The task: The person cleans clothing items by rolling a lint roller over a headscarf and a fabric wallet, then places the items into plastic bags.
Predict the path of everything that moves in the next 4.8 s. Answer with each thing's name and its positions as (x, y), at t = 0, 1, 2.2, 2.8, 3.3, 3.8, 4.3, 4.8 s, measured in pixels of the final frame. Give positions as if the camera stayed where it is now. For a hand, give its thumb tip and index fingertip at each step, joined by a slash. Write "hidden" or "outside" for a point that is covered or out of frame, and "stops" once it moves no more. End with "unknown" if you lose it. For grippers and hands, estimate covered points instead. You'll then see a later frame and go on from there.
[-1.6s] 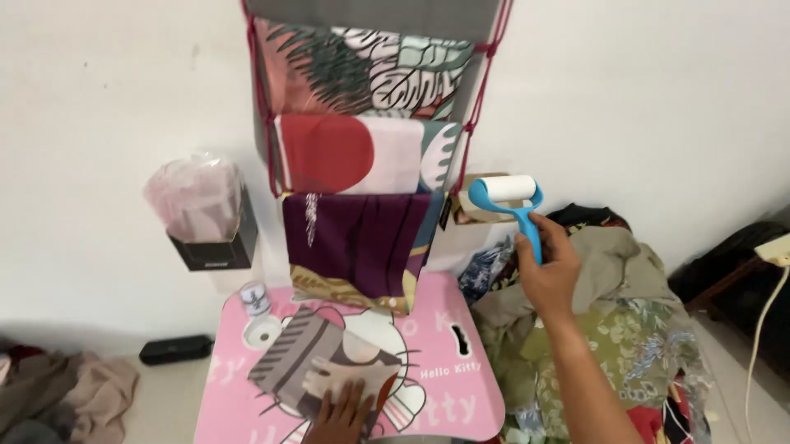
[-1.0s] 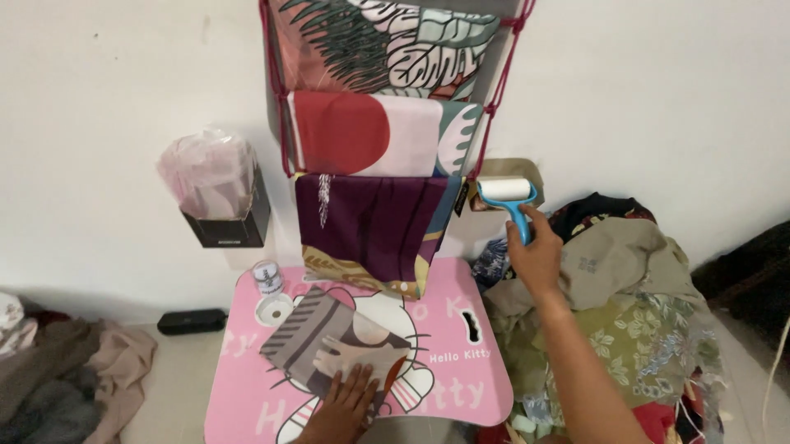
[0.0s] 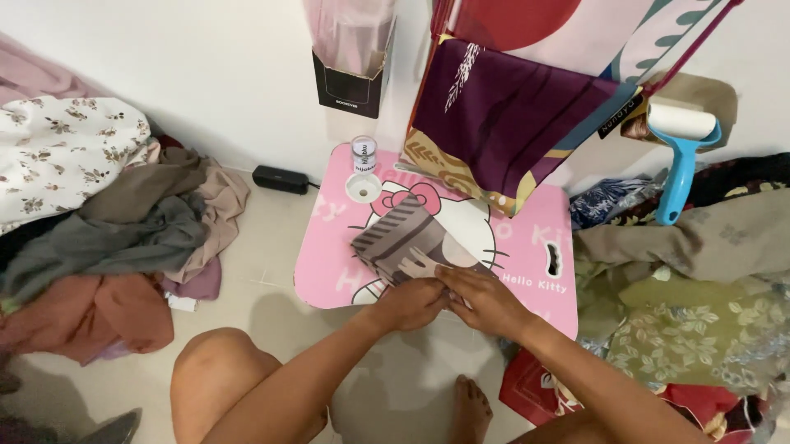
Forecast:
blue-handled lint roller: (683, 144) (683, 144) (683, 144) (683, 144) (683, 144) (663, 150) (717, 148) (510, 229)
folded grey, peach and rust headscarf: (417, 250) (457, 253) (437, 254) (442, 250) (458, 264) (426, 273) (447, 256) (410, 255)
left hand: (446, 299)/(441, 305) (403, 275)/(411, 258) (411, 260)/(402, 229) (410, 297)/(412, 248) (429, 300)/(427, 247) (469, 337)/(486, 326) (467, 348)/(471, 323) (470, 350)/(475, 307)
right hand: (452, 301)/(438, 272) (502, 250)/(503, 241) (464, 284)/(481, 246) (473, 324)/(467, 276) (484, 313)/(486, 259) (651, 205)/(707, 177) (706, 200)/(741, 176) (548, 266)/(536, 228)

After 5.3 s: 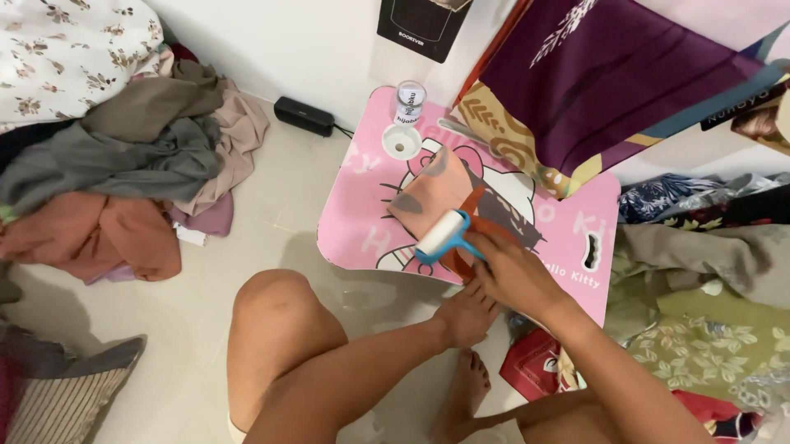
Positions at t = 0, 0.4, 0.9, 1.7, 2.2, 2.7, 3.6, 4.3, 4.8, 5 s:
blue-handled lint roller: (453, 239) (423, 207) (460, 243) (490, 237) (440, 178) (496, 228) (498, 207) (453, 173) (460, 207) (442, 221)
left hand: (484, 332)/(501, 297) (490, 329)/(510, 296) (483, 325)/(506, 299) (500, 345)/(511, 287) (507, 346)/(511, 287) (522, 311)/(522, 265) (524, 318)/(524, 267) (521, 319)/(523, 267) (522, 320)/(520, 275) (518, 317)/(511, 287)
right hand: (479, 265)/(462, 240) (450, 229)/(435, 206) (485, 268)/(468, 241) (519, 252)/(504, 234) (465, 200)/(452, 176) (528, 245)/(512, 222) (530, 225)/(514, 201) (481, 190)/(466, 167) (490, 230)/(475, 204) (470, 245)/(452, 221)

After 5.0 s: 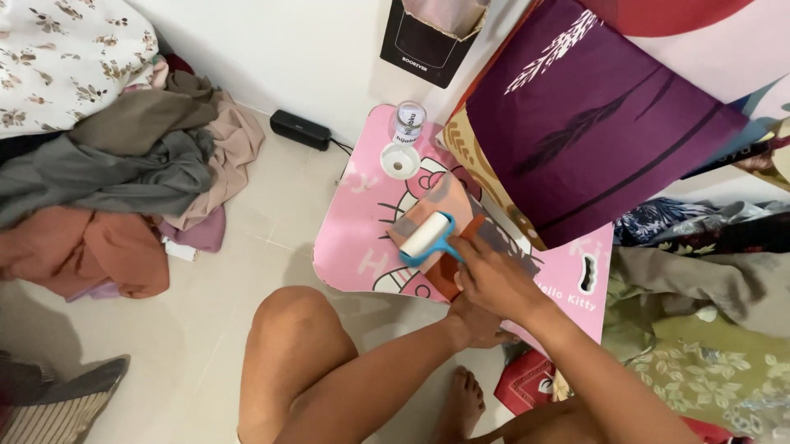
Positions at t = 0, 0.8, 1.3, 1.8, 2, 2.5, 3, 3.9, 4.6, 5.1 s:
blue-handled lint roller: (437, 241) (497, 219) (543, 272) (486, 224) (499, 232) (533, 263) (501, 242) (488, 266) (488, 258) (505, 291)
left hand: (513, 338)/(506, 306) (452, 239)/(454, 212) (448, 237)/(452, 209) (427, 225)/(444, 199) (425, 226)/(441, 200) (426, 225)/(441, 201) (428, 225)/(441, 201) (437, 223)/(441, 199) (431, 216)/(432, 192) (426, 214)/(427, 189)
right hand: (465, 268)/(447, 242) (527, 246)/(515, 218) (573, 300)/(557, 273) (510, 248)/(499, 223) (520, 257)/(511, 232) (558, 287)/(547, 261) (523, 267)/(512, 244) (514, 290)/(500, 263) (510, 283)/(499, 256) (533, 314)/(517, 292)

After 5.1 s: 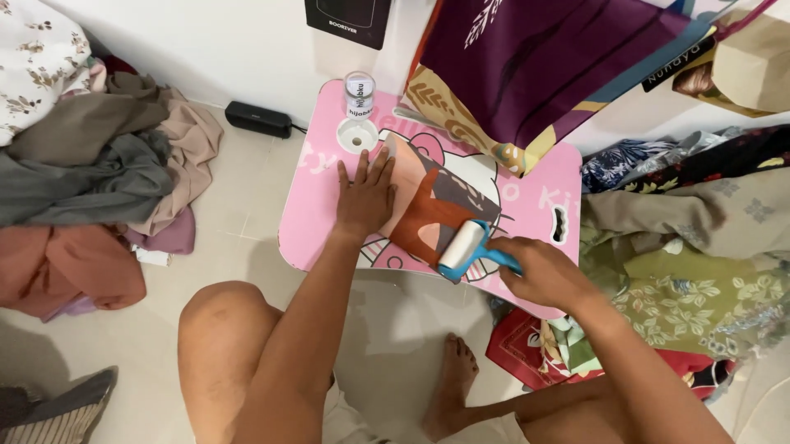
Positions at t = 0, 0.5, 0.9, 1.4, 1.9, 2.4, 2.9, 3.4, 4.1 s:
blue-handled lint roller: (476, 252) (418, 218) (468, 257) (411, 222) (483, 263) (447, 192) (514, 229) (474, 187) (519, 187)
left hand: (392, 187)/(391, 162) (375, 187)/(382, 165) (375, 187)/(380, 165) (372, 187)/(379, 163) (374, 185)/(378, 160) (400, 178)/(407, 154) (409, 187)/(408, 160) (409, 188)/(406, 160) (492, 247)/(492, 214)
right hand: (506, 270)/(488, 250) (444, 240)/(427, 214) (498, 274)/(478, 256) (434, 241)/(418, 218) (515, 281)/(497, 265) (471, 211)/(457, 189) (543, 247)/(526, 228) (502, 207)/(489, 182) (551, 212)/(541, 182)

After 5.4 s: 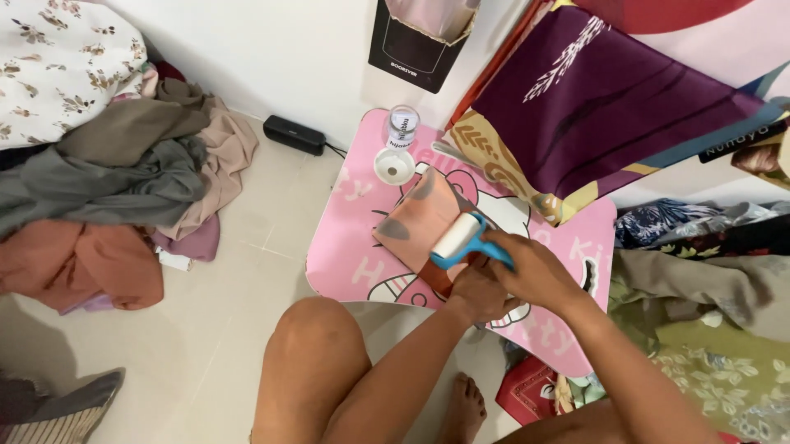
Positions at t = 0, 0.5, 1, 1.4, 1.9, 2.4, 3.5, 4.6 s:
blue-handled lint roller: (470, 242) (421, 198) (438, 257) (415, 225) (484, 251) (526, 313) outside outside
folded grey, peach and rust headscarf: (446, 237) (446, 237) (446, 237) (446, 237) (446, 237) (446, 237) (457, 262) (463, 266)
left hand: (517, 301)/(506, 272) (518, 299)/(507, 275) (476, 274)/(494, 234) (496, 275)/(499, 247) (423, 237)/(423, 209) (425, 237)/(424, 208) (418, 254)/(416, 225) (400, 287)/(424, 261)
right hand: (495, 263)/(481, 239) (446, 221)/(434, 197) (470, 275)/(456, 255) (441, 246)/(428, 225) (504, 276)/(494, 247) (549, 334)/(534, 310) (788, 236)/outside (503, 314)/(495, 288)

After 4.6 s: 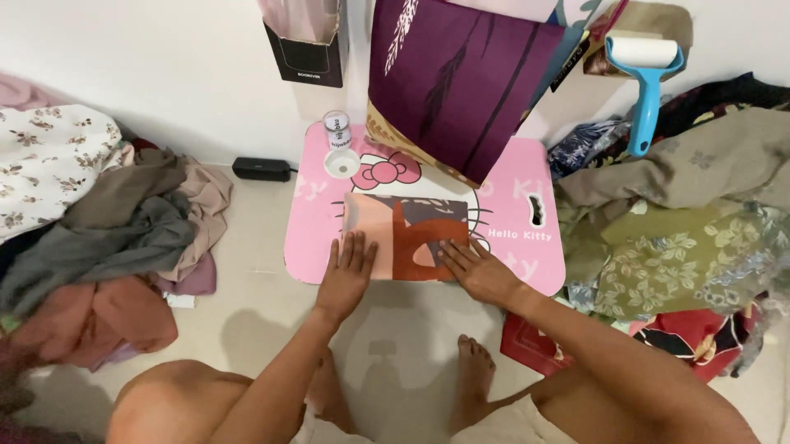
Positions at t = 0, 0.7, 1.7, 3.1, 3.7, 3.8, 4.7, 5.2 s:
folded grey, peach and rust headscarf: (405, 238) (419, 241) (414, 239) (413, 245) (417, 249) (421, 252) (432, 240) (430, 241)
left hand: (360, 273)/(375, 244) (357, 206)/(351, 196) (367, 235)/(361, 212) (360, 256)/(374, 228) (352, 284)/(383, 249) (355, 291)/(385, 253) (388, 244)/(383, 252) (385, 252)/(381, 255)
right hand: (457, 274)/(442, 252) (487, 201)/(483, 207) (370, 290)/(371, 245) (428, 274)/(409, 259) (443, 285)/(428, 264) (450, 286)/(435, 265) (467, 252)/(459, 242) (467, 253)/(462, 247)

